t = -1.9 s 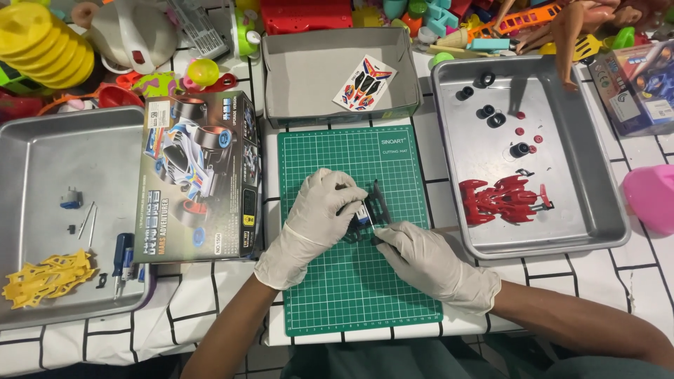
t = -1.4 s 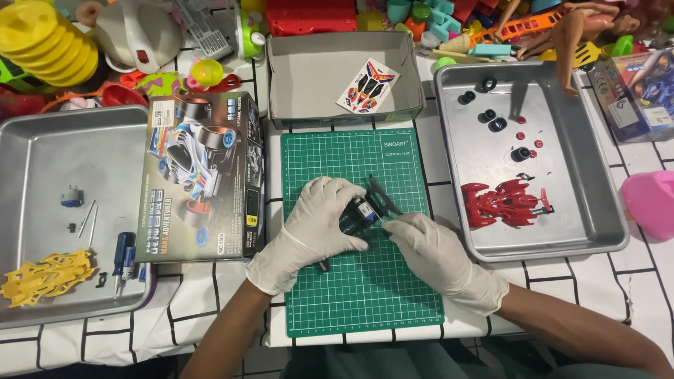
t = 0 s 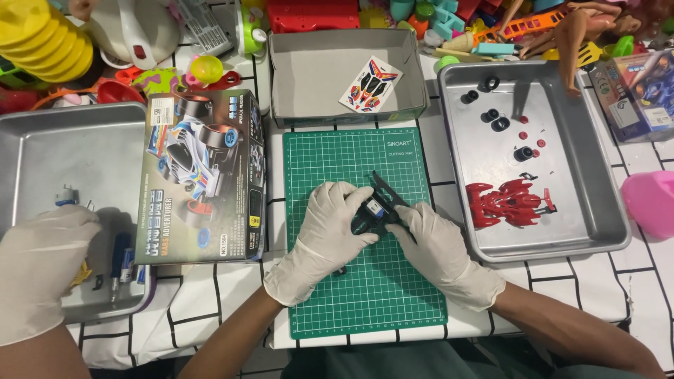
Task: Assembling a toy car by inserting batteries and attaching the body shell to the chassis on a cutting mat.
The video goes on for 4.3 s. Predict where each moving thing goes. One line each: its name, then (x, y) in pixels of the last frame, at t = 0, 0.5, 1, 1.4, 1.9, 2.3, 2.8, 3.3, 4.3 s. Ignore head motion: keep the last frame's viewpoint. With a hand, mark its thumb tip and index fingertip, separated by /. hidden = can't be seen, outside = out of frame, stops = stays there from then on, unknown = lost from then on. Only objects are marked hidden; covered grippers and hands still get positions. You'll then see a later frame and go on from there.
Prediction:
black toy car chassis with motor: (369, 215) (372, 216) (377, 218) (379, 228) (380, 235) stops
black toy wheel: (523, 154) (523, 154) (529, 150) (435, 177) (399, 204) (396, 207) stops
left hand: (373, 243)/(370, 192) (373, 247)/(381, 181) (388, 245)/(381, 194) (382, 249)/(389, 203) (385, 250)/(395, 208) (391, 250)/(395, 208) (389, 247)/(394, 208) (387, 248)/(394, 211) (387, 256)/(391, 216)
right hand: (393, 226)/(399, 211) (416, 231)/(421, 214) (523, 152)/(528, 149) (430, 186)/(430, 163) (401, 210)/(394, 196) (400, 212)/(393, 198) (401, 212)/(394, 198) (400, 214)/(395, 201) (401, 219)/(393, 206)

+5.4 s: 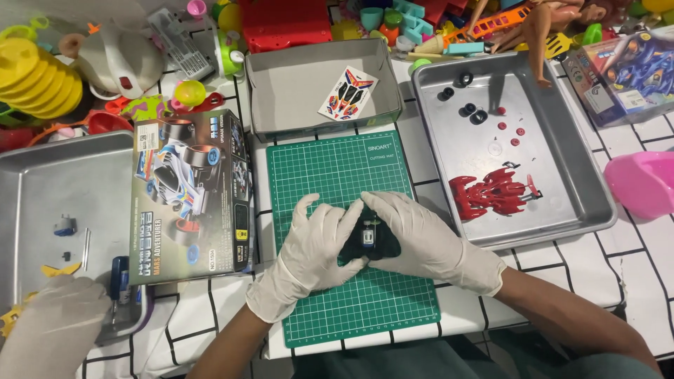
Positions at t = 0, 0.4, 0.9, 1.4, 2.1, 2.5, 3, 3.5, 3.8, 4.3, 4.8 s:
black toy car chassis with motor: (364, 238) (366, 239) (366, 239) (368, 239) (368, 233) (368, 236) (346, 232) stops
black toy wheel with rubber tire: (478, 117) (478, 117) (478, 117) (478, 117) (483, 113) (476, 110) (383, 207) (373, 217) (371, 217) (372, 218) (373, 222)
left hand: (361, 257)/(362, 201) (361, 261)/(365, 201) (361, 259)/(366, 201) (360, 258)/(363, 200) (378, 267)/(366, 200) (379, 265)/(366, 208) (394, 220)/(383, 199) (365, 218)/(367, 204) (361, 218)/(364, 202) (370, 221)/(364, 206) (374, 225)/(366, 208)
right hand: (372, 263)/(359, 192) (377, 261)/(361, 204) (378, 262)/(361, 206) (378, 266)/(362, 198) (479, 123)/(478, 104) (466, 114)/(461, 104) (389, 217)/(380, 189) (376, 228)/(374, 206) stops

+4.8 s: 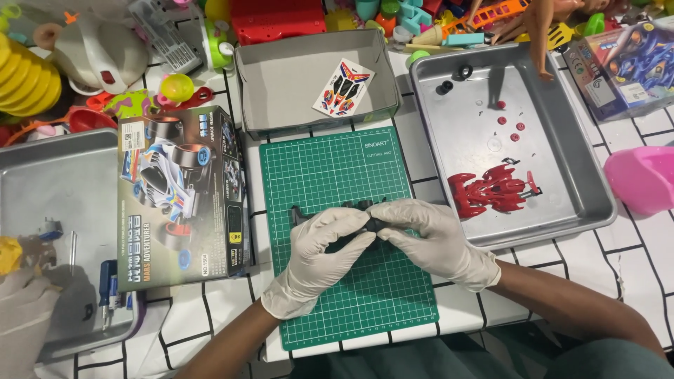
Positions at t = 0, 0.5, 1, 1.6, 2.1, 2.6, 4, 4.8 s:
black toy wheel with rubber tire: (373, 224) (373, 226) (365, 233) (372, 225) (377, 215) hidden (451, 123) (451, 123)
black toy wheel with rubber tire: (463, 72) (463, 72) (463, 72) (463, 72) (463, 72) (463, 72) hidden (390, 180)
left hand: (373, 228)/(365, 211) (363, 226)/(364, 205) (371, 225)/(360, 209) (364, 222)/(359, 210) (370, 223)/(362, 204) (380, 241)/(369, 192) (342, 215)/(340, 184) (368, 221)/(356, 196)
right hand: (379, 230)/(374, 209) (376, 231)/(371, 215) (379, 238)/(368, 217) (374, 239)/(370, 213) (381, 226)/(375, 199) (376, 233)/(365, 214) (458, 73)/(467, 69) (393, 187)/(384, 167)

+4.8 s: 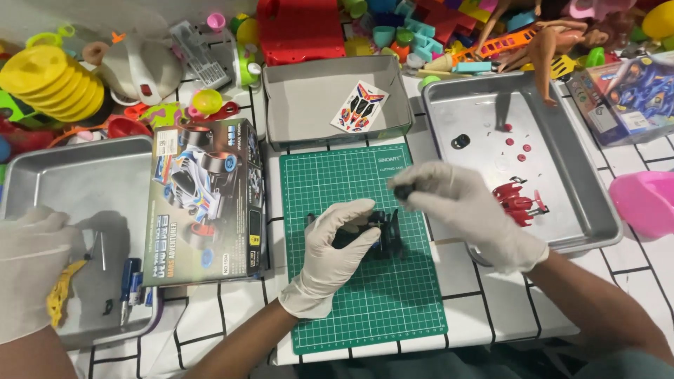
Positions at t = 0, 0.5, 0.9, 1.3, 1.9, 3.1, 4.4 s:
black toy wheel with rubber tire: (403, 191) (376, 220) (373, 214) (375, 221) (375, 223) hidden (350, 211)
left hand: (382, 228)/(371, 204) (376, 222)/(369, 206) (374, 225)/(365, 209) (376, 229)/(364, 209) (379, 226)/(370, 210) (375, 224)/(368, 201) (360, 218)/(352, 192)
right hand: (406, 197)/(398, 178) (382, 226)/(379, 210) (379, 227)/(380, 208) (379, 229)/(374, 209) (375, 232)/(372, 215) (460, 145)/(461, 123) (488, 101)/(489, 101)

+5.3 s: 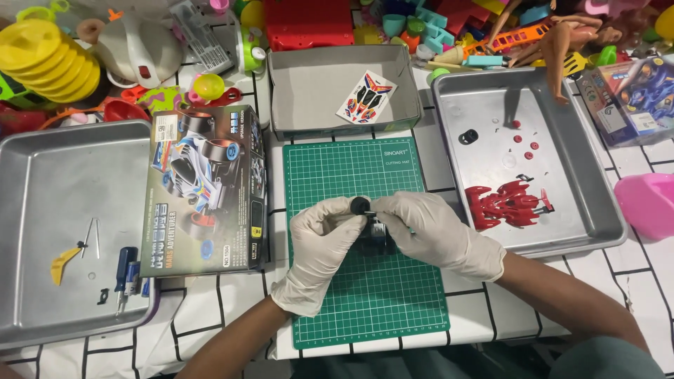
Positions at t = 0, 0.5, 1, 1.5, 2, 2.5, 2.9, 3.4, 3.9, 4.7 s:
black toy car chassis with motor: (369, 236) (369, 236) (369, 236) (369, 236) (360, 232) (370, 250) (372, 251) (362, 240) (356, 248) (362, 248)
black toy wheel with rubber tire: (360, 205) (365, 208) (362, 206) (356, 204) (405, 184) (406, 198) (407, 202) (393, 206) (400, 221) (395, 225)
thin metal axle: (371, 214) (373, 213) (369, 212) (371, 213) (377, 215) (383, 217) (385, 221) (382, 213) (387, 221) (384, 224)
left hand: (376, 216)/(365, 202) (367, 213)/(362, 208) (361, 212)/(360, 208) (357, 214)/(358, 207) (346, 242)/(302, 216) (364, 253)/(350, 232) (363, 253)/(352, 233) (361, 238)/(340, 206) (357, 230)/(343, 217) (366, 232)/(353, 219)
right hand: (381, 210)/(374, 210) (391, 219)/(384, 215) (377, 222)/(377, 215) (394, 212)/(380, 218) (403, 200)/(401, 178) (402, 215)/(403, 194) (404, 218)/(406, 199) (395, 221)/(401, 210) (396, 230)/(396, 208) (394, 228)/(396, 210)

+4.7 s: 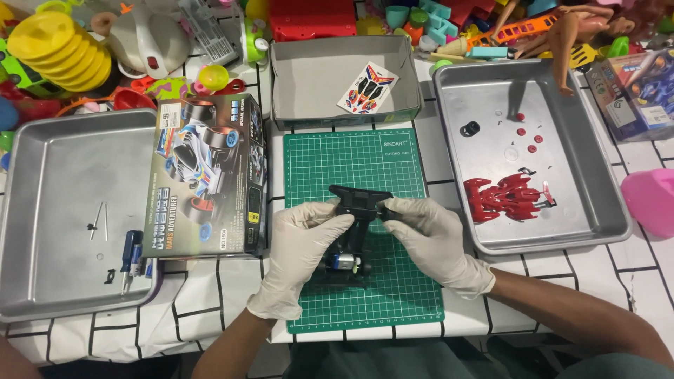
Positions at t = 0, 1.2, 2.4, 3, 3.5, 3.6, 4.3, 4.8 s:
black toy car chassis with motor: (353, 234) (368, 223) (365, 222) (375, 235) (373, 241) stops
black toy wheel with rubber tire: (470, 130) (470, 130) (464, 121) (396, 174) (383, 206) (381, 208) stops
left hand: (356, 218)/(345, 206) (365, 237)/(359, 220) (379, 247)/(362, 202) (381, 260)/(373, 209) (388, 260)/(376, 213) (391, 258)/(376, 213) (382, 259)/(376, 213) (389, 259)/(375, 212)
right hand: (385, 216)/(388, 198) (388, 224)/(392, 215) (470, 127)/(465, 122) (396, 184)/(391, 170) (389, 212)/(380, 201) stops

